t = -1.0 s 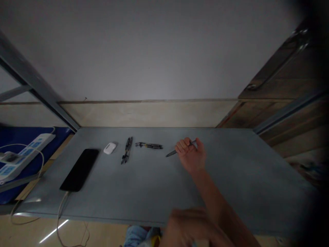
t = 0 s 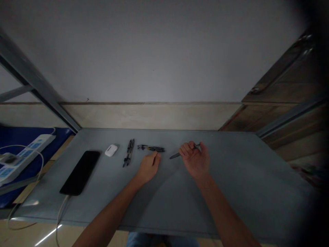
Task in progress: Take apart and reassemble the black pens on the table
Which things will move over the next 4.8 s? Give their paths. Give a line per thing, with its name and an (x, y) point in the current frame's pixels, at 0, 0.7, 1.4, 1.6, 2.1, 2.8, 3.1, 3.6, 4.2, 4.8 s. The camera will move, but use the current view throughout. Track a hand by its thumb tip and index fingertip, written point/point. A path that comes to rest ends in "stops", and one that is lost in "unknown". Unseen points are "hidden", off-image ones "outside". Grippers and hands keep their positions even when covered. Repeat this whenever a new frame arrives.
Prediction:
black click pen: (185, 152) (180, 154) (179, 154) (179, 154) (178, 155) (177, 155) (169, 152) (150, 148) (150, 149) (121, 147)
left hand: (159, 155)/(160, 162) (157, 161)/(163, 163) (165, 162)/(167, 167) (165, 162)/(167, 166) (163, 163)/(166, 166) (168, 164)/(165, 167) (162, 156)/(162, 159) (142, 141)/(144, 139) (150, 145)/(154, 145) (125, 144)/(122, 143)
right hand: (199, 141)/(196, 149) (194, 141)/(191, 150) (193, 141)/(189, 150) (194, 140)/(188, 150) (190, 142)/(188, 150) (191, 141)/(186, 149) (190, 141)/(182, 146) (162, 159)/(163, 168) (155, 166)/(161, 173) (164, 155)/(164, 159)

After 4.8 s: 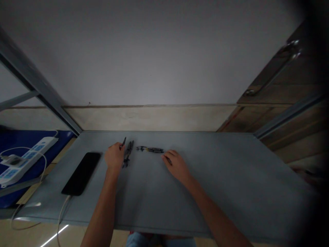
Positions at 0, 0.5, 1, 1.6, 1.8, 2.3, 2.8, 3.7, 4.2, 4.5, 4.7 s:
black click pen: (151, 150) (151, 150) (151, 151) (154, 154) (155, 155) (154, 157) (154, 157) (156, 156) stops
left hand: (125, 146)/(123, 145) (126, 147)/(124, 150) (140, 146)/(139, 145) (153, 156)/(154, 153) (156, 158)/(157, 156) (156, 159)/(157, 158) (155, 157)/(155, 160) (157, 157)/(158, 158) (161, 161)/(161, 156) stops
right hand: (163, 156)/(163, 160) (164, 156)/(161, 153) (164, 157)/(159, 153) (161, 158)/(158, 154) (161, 159)/(158, 158) (161, 161)/(158, 162) (160, 161)/(158, 161) (162, 158)/(161, 157) stops

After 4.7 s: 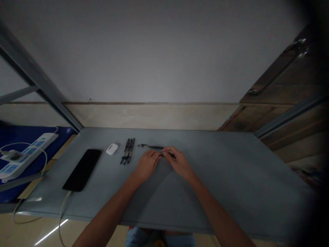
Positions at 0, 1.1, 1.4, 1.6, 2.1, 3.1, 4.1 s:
black click pen: (160, 155) (154, 154) (153, 151) (154, 152) (156, 155) (154, 151) (153, 150)
left hand: (161, 157)/(162, 156) (157, 152)/(155, 158) (155, 150)/(154, 157) (155, 150)/(154, 157) (159, 153)/(156, 159) (151, 147)/(149, 156) (150, 146)/(149, 155)
right hand: (165, 153)/(162, 152) (175, 146)/(171, 147) (176, 146)/(174, 144) (174, 149)/(173, 147) (174, 145)/(170, 153) (169, 149)/(169, 158) (170, 149)/(169, 156)

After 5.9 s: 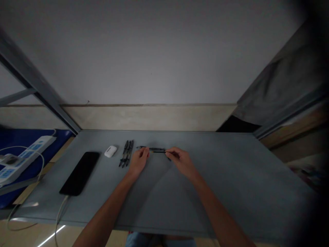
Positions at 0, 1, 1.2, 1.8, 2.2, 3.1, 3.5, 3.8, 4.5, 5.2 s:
black click pen: (151, 152) (155, 160) (154, 160) (153, 158) (154, 157) (157, 159) stops
left hand: (148, 148)/(148, 157) (161, 160)/(159, 162) (160, 159)/(160, 159) (158, 158)/(158, 157) (157, 157)/(157, 158) (161, 161)/(158, 157) (160, 160)/(158, 162) (162, 162)/(160, 161) (160, 159)/(158, 160) (162, 162)/(159, 161)
right hand: (167, 152)/(165, 154) (164, 155)/(165, 162) (165, 153)/(164, 159) (172, 150)/(173, 152) (175, 145)/(173, 148) (162, 156)/(161, 159) (162, 155)/(164, 163) (163, 154)/(166, 165) (162, 157)/(163, 162) (162, 157)/(166, 164)

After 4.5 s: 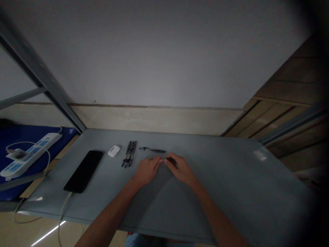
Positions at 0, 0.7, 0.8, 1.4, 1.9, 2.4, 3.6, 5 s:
black click pen: (161, 161) (162, 162) (163, 162) (162, 161) (152, 154) (170, 161) (191, 161) (187, 155)
left hand: (163, 161)/(161, 162) (165, 164)/(162, 163) (165, 164)/(162, 164) (164, 163)/(161, 165) (153, 151)/(153, 149) (165, 161)/(163, 163) (124, 169)/(132, 160) (126, 168)/(133, 158)
right hand: (165, 159)/(166, 164) (165, 159)/(169, 167) (166, 159)/(171, 168) (165, 159)/(170, 166) (164, 159)/(163, 161) (178, 149)/(174, 152) (201, 146)/(199, 157) (200, 146)/(199, 155)

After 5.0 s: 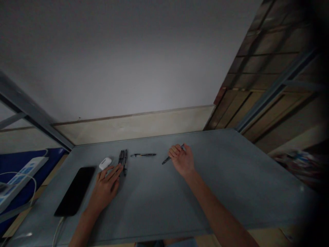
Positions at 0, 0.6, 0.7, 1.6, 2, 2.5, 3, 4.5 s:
left hand: (119, 178)/(124, 167) (146, 162)/(149, 160) (147, 159)/(148, 159) (151, 165)/(151, 168) stops

